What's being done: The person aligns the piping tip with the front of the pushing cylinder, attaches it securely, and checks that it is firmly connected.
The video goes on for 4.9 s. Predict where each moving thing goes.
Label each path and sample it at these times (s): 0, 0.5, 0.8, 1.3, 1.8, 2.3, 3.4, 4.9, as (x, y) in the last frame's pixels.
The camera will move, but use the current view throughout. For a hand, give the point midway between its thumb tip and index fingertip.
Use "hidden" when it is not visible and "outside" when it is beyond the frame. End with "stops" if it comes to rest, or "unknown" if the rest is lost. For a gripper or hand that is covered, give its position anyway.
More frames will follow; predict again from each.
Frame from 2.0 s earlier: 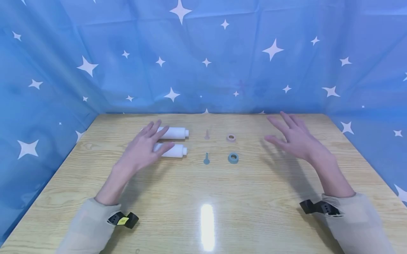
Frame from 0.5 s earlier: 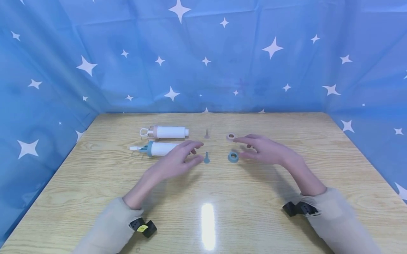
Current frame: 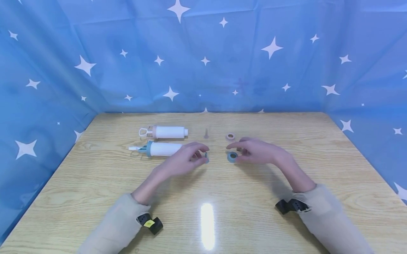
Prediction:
teal piping tip: (206, 157) (207, 159) (205, 161) (205, 160) (205, 153) (207, 153) (211, 154) (222, 151)
teal coupler ring: (233, 157) (234, 158) (234, 159) (233, 156) (232, 152) (230, 151) (223, 153) (222, 150)

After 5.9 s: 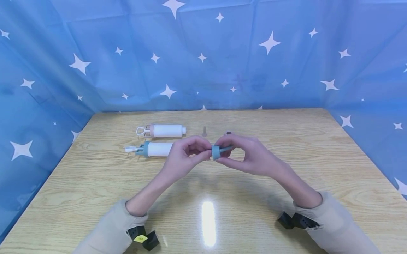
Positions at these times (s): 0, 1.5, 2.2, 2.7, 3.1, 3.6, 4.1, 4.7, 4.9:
left hand: (217, 152) (216, 153) (215, 152) (215, 150) (214, 149) (211, 149) (202, 148) (190, 144) (189, 145)
right hand: (223, 156) (221, 157) (221, 154) (222, 152) (225, 151) stops

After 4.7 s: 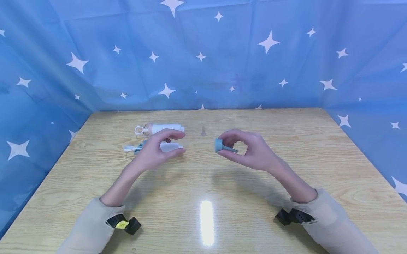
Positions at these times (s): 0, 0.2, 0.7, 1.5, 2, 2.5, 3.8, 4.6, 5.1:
teal coupler ring: (218, 145) (218, 145) (218, 145) (218, 145) (218, 146) (218, 145) (218, 146) (214, 150) (212, 154)
white piping cylinder with teal end: (162, 148) (162, 148) (162, 148) (161, 150) (161, 151) (162, 151) (177, 149) (184, 155) (187, 156)
left hand: (189, 143) (187, 144) (185, 148) (176, 148) (173, 152) (173, 152) (189, 150) (197, 157) (200, 158)
right hand: (225, 148) (225, 148) (225, 148) (224, 148) (224, 149) (225, 148) (225, 148) (221, 154) (219, 157)

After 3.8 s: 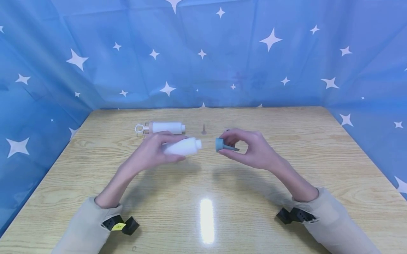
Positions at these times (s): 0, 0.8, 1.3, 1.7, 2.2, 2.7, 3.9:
teal coupler ring: (219, 145) (215, 149) (213, 152) (214, 152) (215, 151) (216, 151) (215, 154)
white piping cylinder with teal end: (178, 147) (186, 154) (188, 155) stops
left hand: (190, 149) (198, 155) (201, 157) stops
right hand: (226, 147) (222, 153) (221, 156) (220, 156) (221, 155) (222, 155) (217, 158)

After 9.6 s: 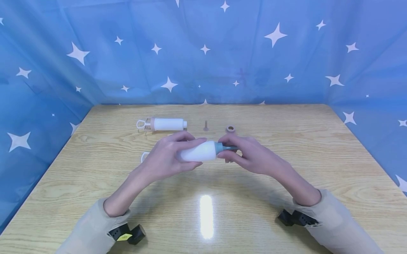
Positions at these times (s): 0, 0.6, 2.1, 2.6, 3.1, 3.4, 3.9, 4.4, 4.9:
teal piping tip: (230, 147) (230, 148) (229, 148) (230, 147) (236, 143) (238, 142) (235, 146) (232, 152) (230, 160)
teal coupler ring: (219, 148) (218, 149) (220, 148) (222, 148) (226, 144) (227, 142) (225, 148) (225, 153) (224, 160)
white piping cylinder with teal end: (195, 152) (195, 152) (196, 153) (197, 152) (199, 150) (201, 148) (201, 151) (201, 155) (201, 161)
left hand: (207, 153) (207, 153) (208, 155) (210, 154) (206, 153) (202, 152) (201, 156) (201, 159) (201, 164)
right hand: (223, 153) (221, 152) (223, 155) (226, 154) (229, 148) (231, 145) (236, 152) (237, 156) (236, 163)

